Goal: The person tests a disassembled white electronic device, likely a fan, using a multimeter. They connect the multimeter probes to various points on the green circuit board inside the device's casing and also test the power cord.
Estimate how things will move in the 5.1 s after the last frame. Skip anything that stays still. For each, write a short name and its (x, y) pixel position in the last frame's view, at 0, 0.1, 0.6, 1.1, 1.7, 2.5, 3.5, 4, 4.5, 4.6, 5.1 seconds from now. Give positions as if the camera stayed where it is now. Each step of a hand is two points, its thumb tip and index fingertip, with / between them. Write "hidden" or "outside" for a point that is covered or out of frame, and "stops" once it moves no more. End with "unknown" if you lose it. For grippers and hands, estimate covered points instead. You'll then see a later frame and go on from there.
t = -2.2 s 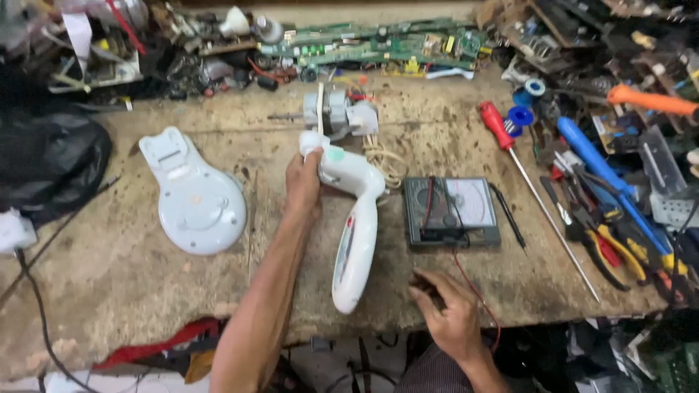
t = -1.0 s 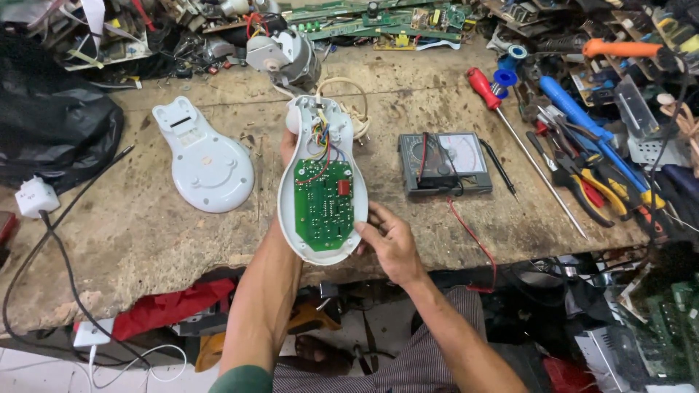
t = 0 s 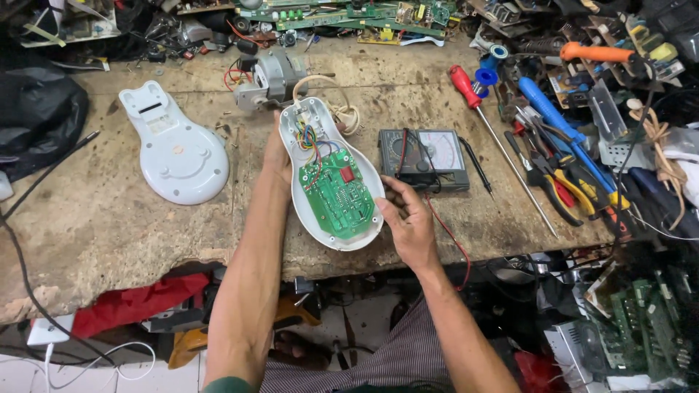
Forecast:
white fan body with green circuit board and motor: (329, 175) (326, 174) (318, 188) (315, 195) stops
cream power cord with plug: (343, 111) (343, 111) (343, 111) (352, 105) (359, 122) (375, 72) (368, 72) (404, 122) (263, 248) (218, 271) (219, 255)
left hand: (273, 124)/(315, 127) (274, 123)/(317, 127) (263, 139)/(289, 143) (257, 140)/(266, 145) (341, 130)/(334, 108) (322, 83)/(318, 78) (299, 84)/(304, 79) (329, 74)/(337, 88) (176, 105)/(258, 140) (134, 160)/(215, 162) (262, 351)/(275, 348)
right hand: (381, 202)/(384, 177) (377, 206)/(381, 179) (335, 138)/(340, 87) (345, 100)/(352, 105) (361, 120)/(351, 111) (483, 44)/(468, 40) (661, 25)/(663, 42) unknown

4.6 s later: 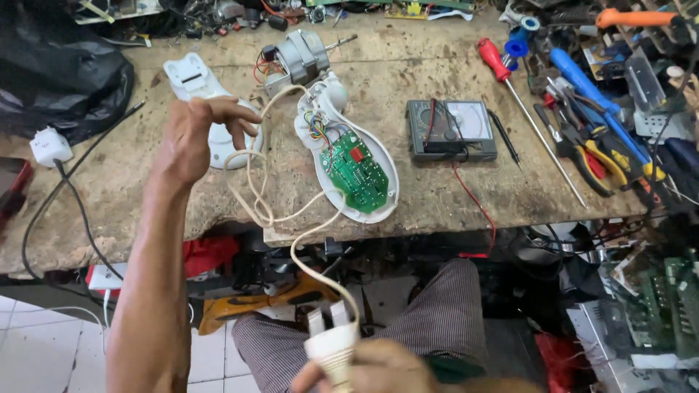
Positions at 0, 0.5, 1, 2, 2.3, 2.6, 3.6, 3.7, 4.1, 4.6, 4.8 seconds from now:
cream power cord with plug: (265, 213) (256, 215) (256, 211) (254, 202) (253, 206) (253, 206) (248, 199) (248, 201) stops
grey analog multimeter: (451, 130) (451, 130) (451, 130) (493, 168) (472, 160) (477, 166) (469, 188) (468, 193) (462, 206) (432, 169) (454, 179)
left hand: (195, 106)/(257, 120) (295, 305)/(307, 303) unknown
right hand: (339, 371)/(318, 373) (298, 327)/(299, 318) (454, 171)/(465, 151) (546, 201)/(529, 200) (533, 163)/(536, 120) (515, 152)/(512, 126) (515, 177)/(506, 146) (512, 178)/(501, 148) (505, 197)/(519, 173) (572, 240)/(556, 212) (573, 225)/(536, 161)

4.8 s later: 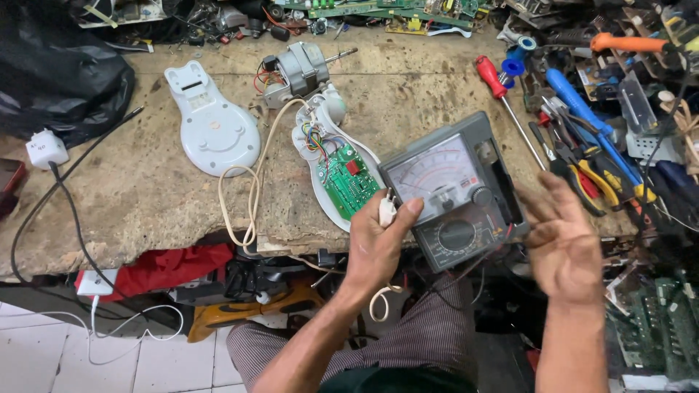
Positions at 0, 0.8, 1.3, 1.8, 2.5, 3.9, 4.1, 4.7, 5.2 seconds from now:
white fan body with green circuit board and motor: (341, 166) (341, 166) (341, 166) (341, 166) (355, 165) stops
cream power cord with plug: (249, 213) (252, 214) (252, 214) (249, 211) (257, 197) (264, 195) stops
grey analog multimeter: (451, 193) (514, 138) (445, 151) stops
left hand: (418, 205)/(415, 209) (382, 345)/(396, 322) (216, 298)/(194, 290) (291, 231)/(294, 224) (315, 188)/(313, 168) (326, 199)/(317, 174) (324, 198)/(317, 175) (326, 203)/(315, 168) (321, 198)/(313, 169)
right hand: (567, 243)/(531, 178) (565, 153)/(543, 144) (481, 161)/(489, 154) (416, 203)/(418, 188) (399, 212)/(397, 207) (380, 228)/(386, 225) (379, 229)/(387, 232) (379, 228)/(385, 236) (378, 228)/(386, 239)

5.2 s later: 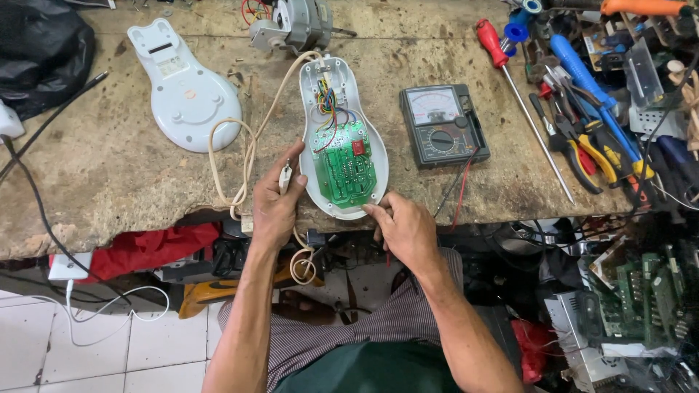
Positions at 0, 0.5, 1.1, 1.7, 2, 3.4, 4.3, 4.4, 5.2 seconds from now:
white fan body with green circuit board and motor: (341, 144) (341, 143) (339, 145) (337, 145) (337, 144) (336, 144) (326, 145) stops
cream power cord with plug: (245, 175) (242, 173) (240, 174) (241, 178) (243, 177) (235, 171) (226, 181) stops
left hand: (305, 177)/(296, 146) (306, 178)/(299, 146) (264, 225)/(263, 211) (271, 261)/(269, 260) (273, 249)/(264, 255) (246, 211)/(252, 218) (287, 172)/(294, 156) stops
right hand: (366, 209)/(375, 219) (367, 207)/(374, 202) (360, 217)/(367, 212) (360, 216)/(368, 212) (360, 217)/(367, 212) (359, 215)/(366, 212) (438, 143)/(452, 138) (438, 143)/(454, 137) (441, 150)/(435, 138)

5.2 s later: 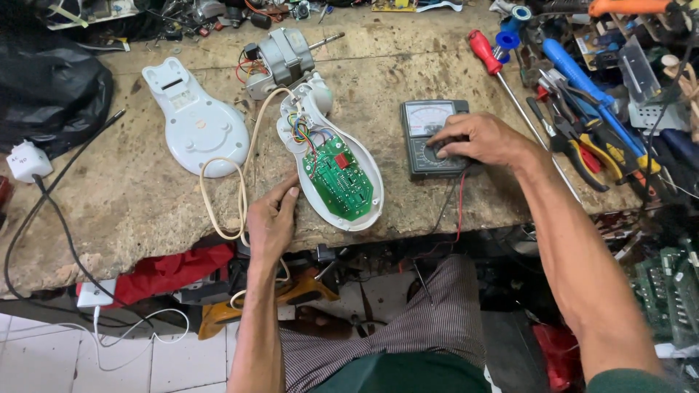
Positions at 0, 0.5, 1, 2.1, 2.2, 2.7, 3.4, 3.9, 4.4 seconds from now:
red test probe with lead: hidden hidden hidden hidden hidden hidden (333, 344) (344, 327) (253, 298)
black test probe with lead: (423, 284) (423, 284) (423, 284) (403, 306) (409, 309) (417, 290) (413, 301) (464, 303) (599, 221)
left hand: (294, 193)/(301, 177) (292, 189)/(299, 173) (288, 190)/(294, 174) (392, 300)/(389, 282) (400, 307)/(408, 300) (397, 296)/(402, 288) (407, 317)/(401, 321) (346, 330)/(343, 323) (260, 317)/(254, 296)
right hand: (442, 157)/(435, 146) (430, 154)/(443, 152) (507, 171)/(503, 169) (399, 315)/(393, 302) (398, 312)/(392, 307) (435, 288)/(421, 286) (413, 306)/(401, 292) (440, 304)/(433, 297) (664, 228)/(587, 192)

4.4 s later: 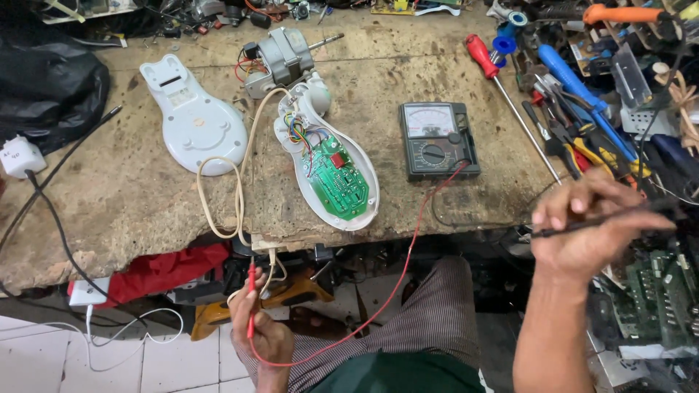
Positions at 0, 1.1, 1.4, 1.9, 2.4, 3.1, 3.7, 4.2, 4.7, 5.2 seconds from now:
red test probe with lead: (251, 297) (299, 247) (298, 247) (306, 239) (313, 238) (332, 231) (334, 227) stops
black test probe with lead: (595, 222) (472, 170) (451, 161) (405, 187) (398, 197) (409, 209) stops
left hand: (258, 315)/(252, 294) (303, 260)/(299, 234) (302, 259)/(297, 235) (308, 250)/(306, 227) (315, 251)/(313, 228) (335, 236)/(332, 224) (337, 232)/(331, 224) stops
right hand: (657, 229)/(583, 194) (693, 241)/(673, 233) (424, 164)/(422, 157) (386, 209)/(377, 188) (385, 219)/(381, 200) (402, 204)/(397, 201) (397, 200)/(396, 200) stops

